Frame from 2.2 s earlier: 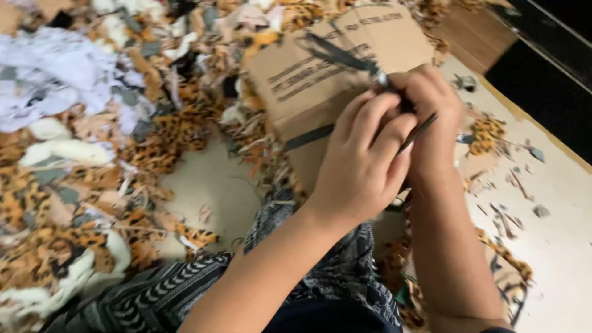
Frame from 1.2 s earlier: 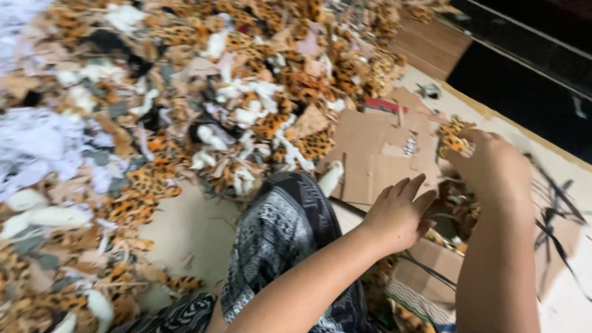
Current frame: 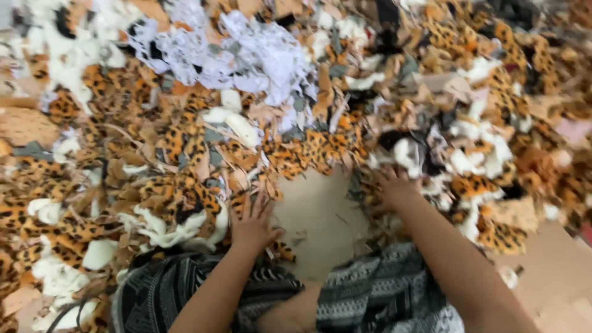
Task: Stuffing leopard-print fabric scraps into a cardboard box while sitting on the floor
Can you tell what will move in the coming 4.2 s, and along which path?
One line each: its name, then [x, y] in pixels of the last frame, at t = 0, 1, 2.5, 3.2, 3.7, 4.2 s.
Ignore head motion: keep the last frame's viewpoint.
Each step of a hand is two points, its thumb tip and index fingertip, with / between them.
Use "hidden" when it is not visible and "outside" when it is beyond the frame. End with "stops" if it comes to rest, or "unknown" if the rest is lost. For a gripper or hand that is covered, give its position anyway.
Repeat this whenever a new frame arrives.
black plastic strap: hidden hidden [318, 156] [316, 191] [314, 194] [318, 196]
left hand: [283, 231]/[272, 203] [220, 228]/[215, 212] [151, 213]/[161, 222] [200, 212]/[206, 212] [224, 217]/[227, 218] [232, 220]/[228, 208]
right hand: [372, 204]/[373, 174] [231, 226]/[228, 205] [483, 134]/[494, 128] [407, 184]/[403, 182] [382, 182]/[380, 180] [382, 184]/[378, 187]

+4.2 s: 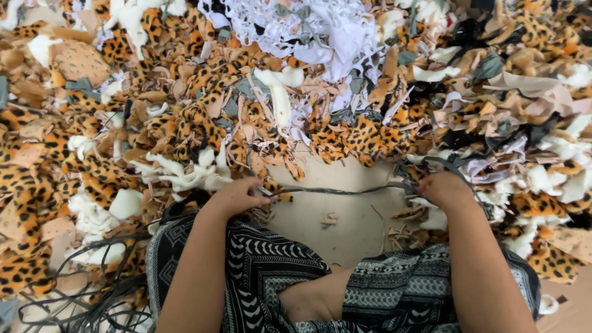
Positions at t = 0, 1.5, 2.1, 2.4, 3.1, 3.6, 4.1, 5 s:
black plastic strap: [344, 191] [277, 190] stops
folded Roma cardboard piece: hidden [588, 329] outside [338, 184] [338, 204] [336, 206] [342, 201] [336, 200]
left hand: [269, 202]/[263, 188] outside [521, 158]/[472, 142] [301, 195]/[291, 188] [293, 217]/[288, 228] [315, 238]/[320, 199] [287, 206]/[289, 193] [330, 221]/[332, 186]
right hand: [426, 194]/[420, 195] outside outside [380, 173]/[386, 168] [377, 200]/[382, 194] [360, 227]/[355, 180] [361, 204]/[365, 170] [345, 213]/[347, 175]

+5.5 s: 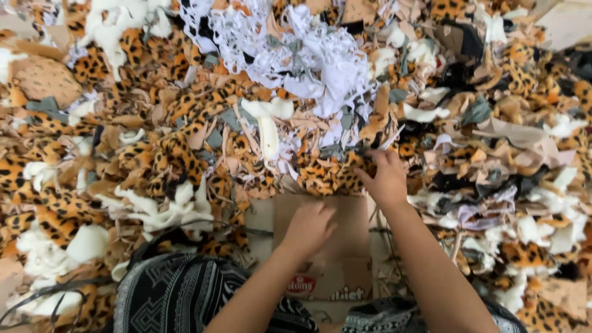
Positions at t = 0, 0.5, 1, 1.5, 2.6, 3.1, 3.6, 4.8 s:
left hand: [337, 225]/[333, 212] [318, 226]/[330, 218] [329, 192]/[330, 171] [274, 140]/[286, 132] [436, 215]/[434, 210] [467, 197]/[504, 175] [470, 196]/[495, 173] [367, 222]/[363, 214]
right hand: [355, 171]/[368, 154] [323, 257]/[314, 257] [333, 194]/[331, 181] [383, 157]/[379, 140] [546, 206]/[589, 211] [532, 177]/[556, 149] [539, 181]/[561, 149] [417, 243]/[410, 220]

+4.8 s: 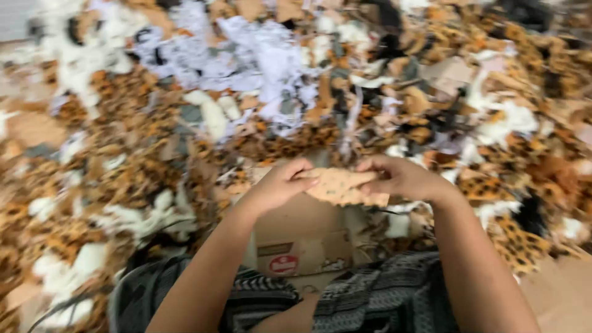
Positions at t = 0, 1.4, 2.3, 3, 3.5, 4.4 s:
long leopard-print fabric scrap: [342, 187] [310, 193] [287, 193] stops
triangular leopard-print fabric scrap: [516, 245] [516, 245] [525, 234] [405, 138] [281, 231] [275, 232]
left hand: [316, 183]/[315, 179] [281, 193]/[279, 186] [516, 223]/[507, 221] [386, 114]/[379, 116] [255, 228]/[253, 215] [278, 233]/[276, 217]
right hand: [361, 192]/[356, 175] [334, 186]/[333, 178] [519, 232]/[528, 235] [459, 162]/[391, 163] [318, 220]/[328, 208] [314, 224]/[309, 205]

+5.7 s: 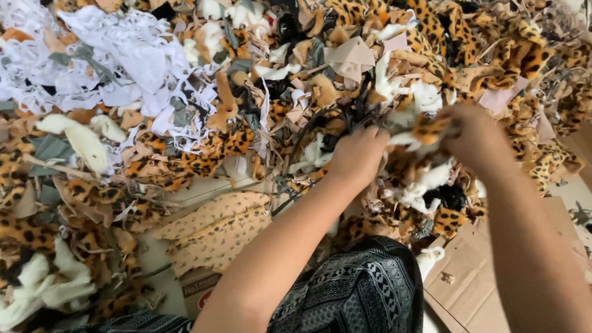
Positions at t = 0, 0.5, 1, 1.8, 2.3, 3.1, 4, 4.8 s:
ragged leopard-print fabric scrap: hidden hidden hidden hidden hidden [397, 158] [414, 146] [466, 155]
black fabric scrap: hidden hidden hidden hidden [409, 118] [458, 140] [428, 131] [406, 146]
left hand: [368, 153]/[382, 148] [351, 139]/[345, 122] [234, 252]/[228, 239] [286, 244]/[274, 225] [319, 182]/[317, 180] [367, 186]/[373, 185] [431, 182]/[426, 173] [408, 184]/[399, 195]
right hand: [444, 144]/[436, 127] [394, 186]/[384, 187] [344, 237]/[341, 198] [452, 147]/[442, 119] [487, 107]/[489, 104] [502, 140]/[504, 123] [438, 193]/[428, 177] [523, 117]/[512, 118]

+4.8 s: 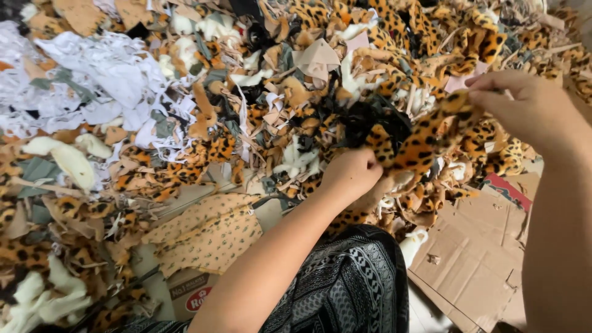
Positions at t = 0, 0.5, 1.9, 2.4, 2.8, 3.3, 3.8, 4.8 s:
ragged leopard-print fabric scrap: [427, 134] [339, 171] [216, 264] [202, 305] [183, 275] [192, 203] [217, 249] [225, 251]
left hand: [380, 168]/[373, 178] [317, 111]/[334, 116] [152, 297]/[158, 295] [193, 267]/[194, 246] [134, 273]/[160, 253] [143, 234]/[145, 227] [199, 287]/[199, 288] [182, 294]/[183, 294]
right hand: [470, 93]/[464, 96] [330, 137]/[319, 151] [260, 240]/[262, 233] [191, 293]/[174, 292] [210, 279]/[198, 269] [224, 211]/[215, 200] [262, 263]/[261, 263] [261, 230]/[274, 224]

